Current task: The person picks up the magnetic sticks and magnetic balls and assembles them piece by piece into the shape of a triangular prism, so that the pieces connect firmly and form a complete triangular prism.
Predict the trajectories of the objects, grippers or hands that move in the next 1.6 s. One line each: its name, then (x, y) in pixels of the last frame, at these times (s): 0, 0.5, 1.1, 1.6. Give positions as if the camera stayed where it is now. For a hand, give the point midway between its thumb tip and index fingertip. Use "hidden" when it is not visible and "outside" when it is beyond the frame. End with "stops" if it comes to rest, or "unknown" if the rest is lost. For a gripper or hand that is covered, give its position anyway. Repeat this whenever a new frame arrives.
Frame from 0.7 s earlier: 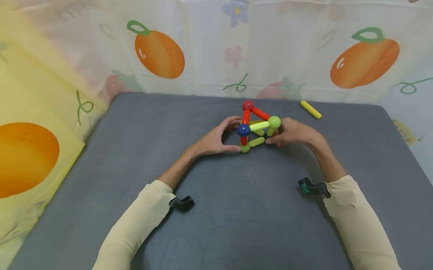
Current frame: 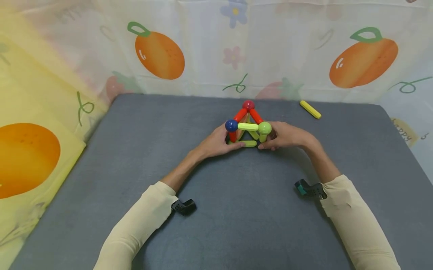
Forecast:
yellow magnetic stick: (311, 110) (311, 110) (315, 119) (298, 114)
right hand: (256, 143) (274, 129) (309, 120) (294, 120)

